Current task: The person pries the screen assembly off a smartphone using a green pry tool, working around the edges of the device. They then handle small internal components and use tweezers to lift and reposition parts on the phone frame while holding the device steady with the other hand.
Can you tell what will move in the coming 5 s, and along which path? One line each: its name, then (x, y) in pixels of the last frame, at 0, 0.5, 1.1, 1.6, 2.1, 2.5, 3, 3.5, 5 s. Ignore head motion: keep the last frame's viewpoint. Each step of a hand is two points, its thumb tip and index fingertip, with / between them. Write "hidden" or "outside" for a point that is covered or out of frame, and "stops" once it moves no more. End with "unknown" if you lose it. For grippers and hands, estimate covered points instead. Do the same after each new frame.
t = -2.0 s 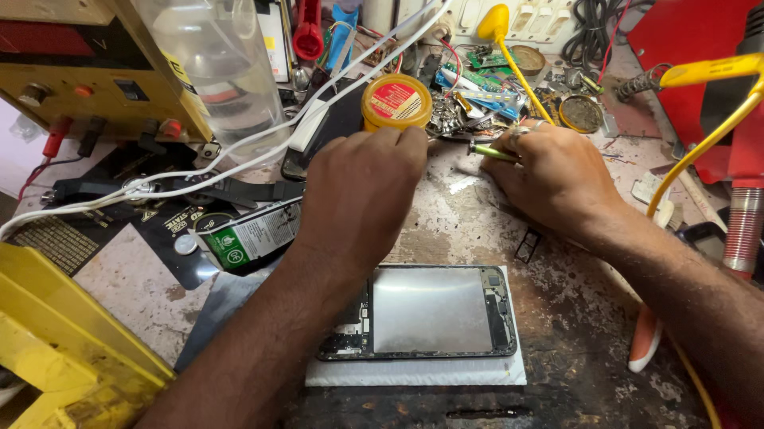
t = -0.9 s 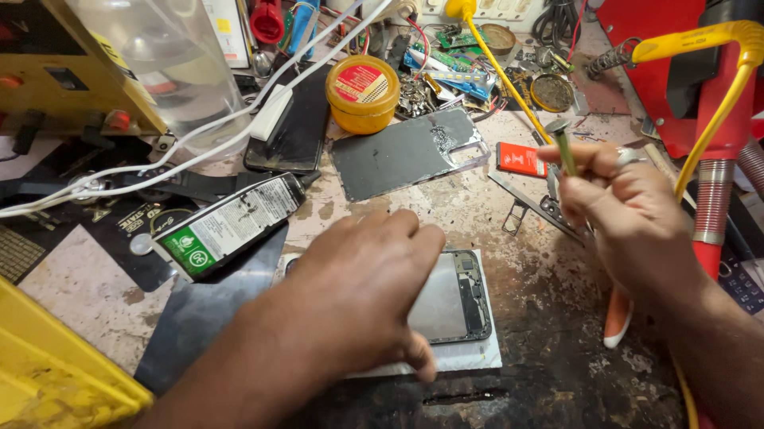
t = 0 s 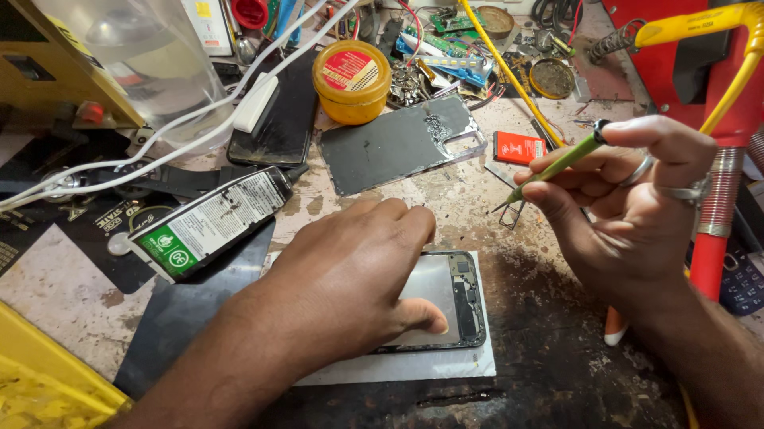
green precision screwdriver: (552, 170) (549, 168) (569, 165) (578, 169) (625, 174) (625, 183) (546, 219) (534, 234) (533, 240)
opened smartphone frame: (400, 304) (378, 304) stops
left hand: (439, 330)/(413, 248) (434, 237)/(422, 224) (489, 257)/(459, 218) (487, 246)/(476, 245) (506, 241)/(494, 232) (511, 248)/(496, 236) (451, 241)/(437, 225) (447, 327)/(422, 253) (447, 326)/(426, 254)
right hand: (530, 192)/(611, 136) (531, 188)/(608, 134) (553, 183)/(649, 125) (550, 191)/(644, 123) (591, 188)/(611, 154) (584, 201)/(597, 172) (538, 243)/(611, 167) (529, 260)/(590, 190) (531, 271)/(589, 205)

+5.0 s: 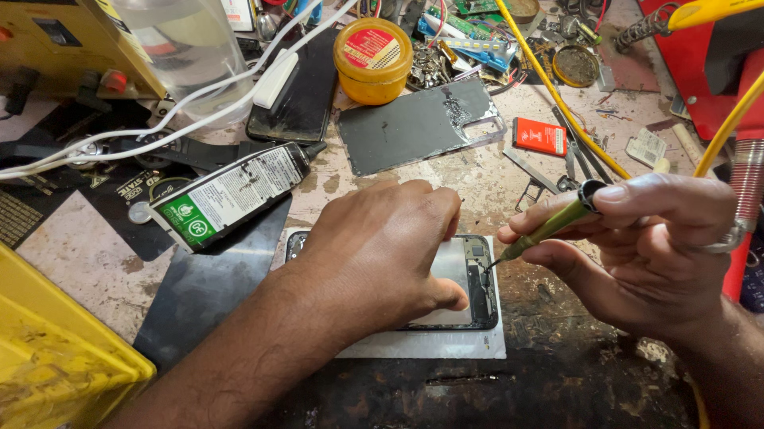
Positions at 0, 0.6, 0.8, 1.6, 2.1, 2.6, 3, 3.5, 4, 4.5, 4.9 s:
green precision screwdriver: (549, 228) (548, 224) (549, 231) (535, 244) (539, 249) (566, 241) (558, 248) (558, 255) (553, 261) (603, 158) (546, 158)
left hand: (457, 311)/(439, 239) (449, 353)/(435, 242) (454, 350)/(444, 236) (448, 350)/(445, 242) (453, 351)/(446, 244) (457, 342)/(446, 238) (457, 342)/(443, 237) (453, 342)/(443, 237) (456, 343)/(444, 238) (450, 346)/(443, 239) (440, 353)/(436, 244)
right hand: (545, 259)/(610, 193) (532, 255)/(537, 211) (527, 265)/(582, 204) (532, 274)/(595, 237) (520, 280)/(590, 232) (543, 269)/(632, 212) (540, 279)/(627, 217) (534, 273)/(628, 227) (526, 287)/(624, 239) (571, 182)/(673, 120) (521, 185)/(597, 118)

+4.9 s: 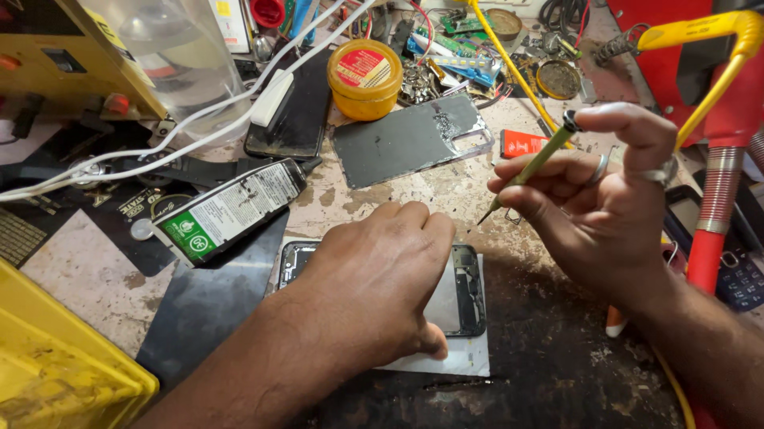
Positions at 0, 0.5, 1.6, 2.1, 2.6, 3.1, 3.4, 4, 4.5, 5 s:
green precision screwdriver: (532, 167) (514, 185) (540, 215) (531, 224) (525, 234) (538, 257) (536, 263) (527, 245) (564, 146) (565, 136)
opened smartphone frame: (382, 290) (382, 290) (372, 269) (373, 269) (372, 269) (372, 268) (371, 268) (372, 269) (372, 283) (367, 286)
left hand: (437, 359)/(430, 252) (439, 359)/(434, 250) (444, 316)/(415, 223) (445, 318)/(415, 226) (443, 318)/(416, 220) (442, 323)/(410, 237) (443, 322)/(412, 242) (435, 320)/(406, 248) (427, 332)/(411, 253) (409, 201)/(385, 160)
right hand: (510, 193)/(578, 129) (498, 216)/(553, 156) (525, 241)/(585, 164) (516, 255)/(577, 179) (510, 263)/(582, 187) (516, 282)/(571, 237) (513, 282)/(551, 252) (507, 282)/(563, 211) (539, 167)/(622, 93) (541, 147)/(533, 146)

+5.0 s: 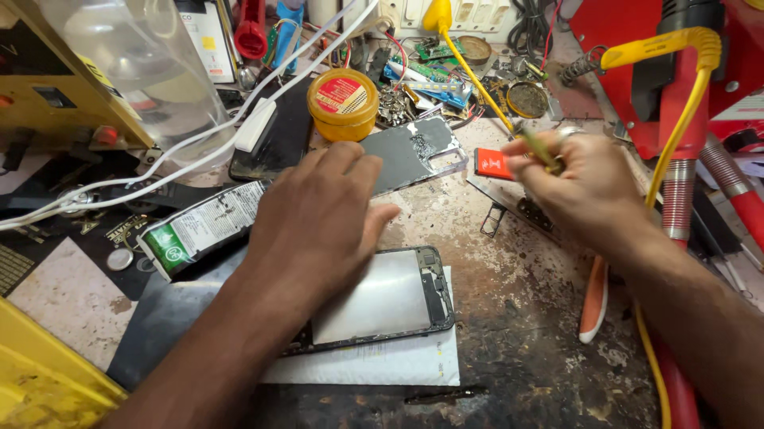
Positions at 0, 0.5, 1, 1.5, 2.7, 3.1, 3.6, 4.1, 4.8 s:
green precision screwdriver: (538, 150) (578, 147) (585, 128) (570, 147) (518, 185) (431, 154) (485, 152) (451, 189) (508, 129)
grey phone back cover: (394, 158) (386, 159) (383, 152) (384, 136) (363, 118) (357, 108) (392, 112) (392, 142) (390, 162)
small red phone battery: (497, 164) (497, 164) (544, 132) (550, 148) stops
left hand: (392, 218)/(368, 179) (365, 206)/(347, 203) (348, 203)/(350, 203) (326, 172)/(335, 159) (335, 141)/(331, 131) (338, 132)/(334, 113) (359, 147)/(351, 136) (348, 175)/(347, 174) (332, 200)/(333, 208)
right hand: (517, 162)/(510, 160) (540, 155)/(534, 159) (537, 145)/(553, 135) (541, 160)/(557, 134) (499, 198)/(496, 183) (424, 163)/(410, 150) (471, 169)/(467, 161) (438, 207)/(431, 192) (501, 153)/(486, 147)

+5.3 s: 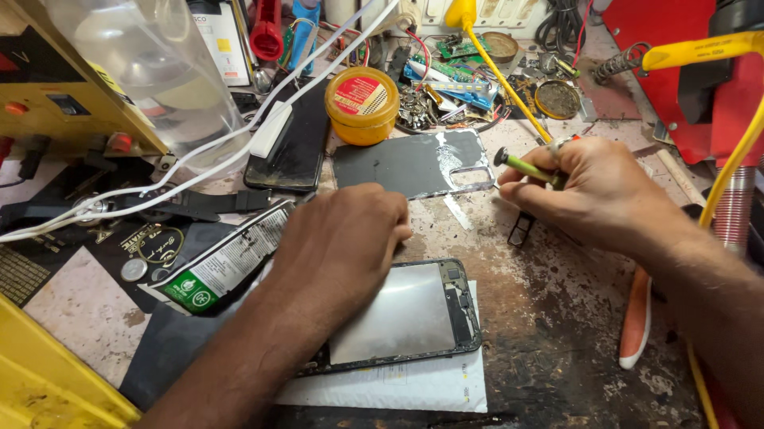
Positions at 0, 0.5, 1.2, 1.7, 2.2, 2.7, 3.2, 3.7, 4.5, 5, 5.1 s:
green precision screwdriver: (529, 169) (493, 188) (498, 170) (474, 245) (469, 245) (488, 238) (508, 188) (504, 190) (501, 197) (511, 195) (508, 196)
left hand: (407, 230)/(391, 233) (406, 204)/(390, 205) (430, 326)/(396, 272) (437, 303)/(406, 262) (444, 305)/(411, 262) (445, 306)/(408, 262) (444, 309)/(407, 265) (445, 310)/(409, 266) (439, 307)/(440, 259) stops
right hand: (511, 193)/(510, 188) (473, 206)/(471, 191) (490, 191)/(497, 197) (467, 261)/(463, 251) (465, 264)/(460, 250) (481, 263)/(461, 250) (499, 198)/(557, 126) (497, 205)/(553, 142) (494, 217)/(546, 149) (502, 215)/(562, 148) (501, 220)/(559, 152)

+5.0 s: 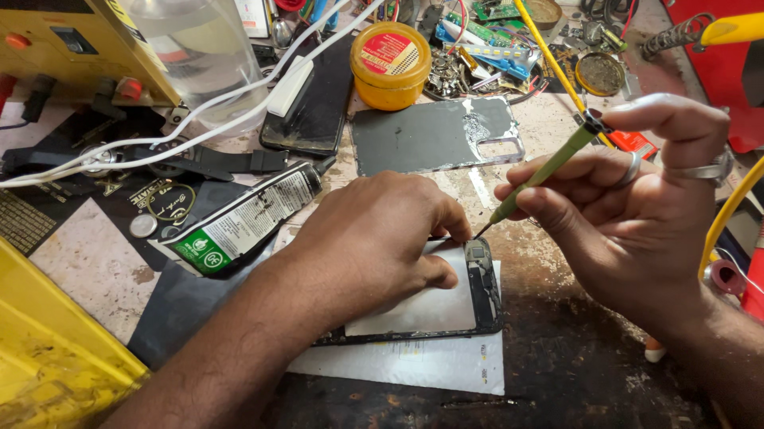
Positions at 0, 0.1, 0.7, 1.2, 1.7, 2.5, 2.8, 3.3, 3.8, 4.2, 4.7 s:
green precision screwdriver: (541, 175) (538, 177) (539, 180) (536, 181) (535, 198) (532, 223) (530, 221) (544, 218) (545, 209) (533, 214) (536, 201)
opened smartphone frame: (389, 292) (389, 292) (387, 292) (390, 291) (388, 289) (382, 307) (384, 306) (396, 291) stops
left hand: (452, 288)/(460, 244) (451, 287)/(459, 242) (449, 285)/(458, 229) (452, 283)/(453, 228) (460, 286)/(455, 234) (440, 380)/(450, 268) (431, 412)/(448, 271) (450, 386)/(467, 251) (447, 390)/(461, 245) (444, 388)/(462, 239) (441, 386)/(464, 245)
right hand: (528, 197)/(605, 127) (527, 201)/(601, 132) (528, 198)/(610, 130) (524, 204)/(597, 136) (511, 227)/(604, 156) (509, 269)/(597, 183) (516, 262)/(594, 190) (519, 240)/(571, 169) (513, 236)/(596, 154) (519, 248)/(559, 178) (537, 213)/(558, 188)

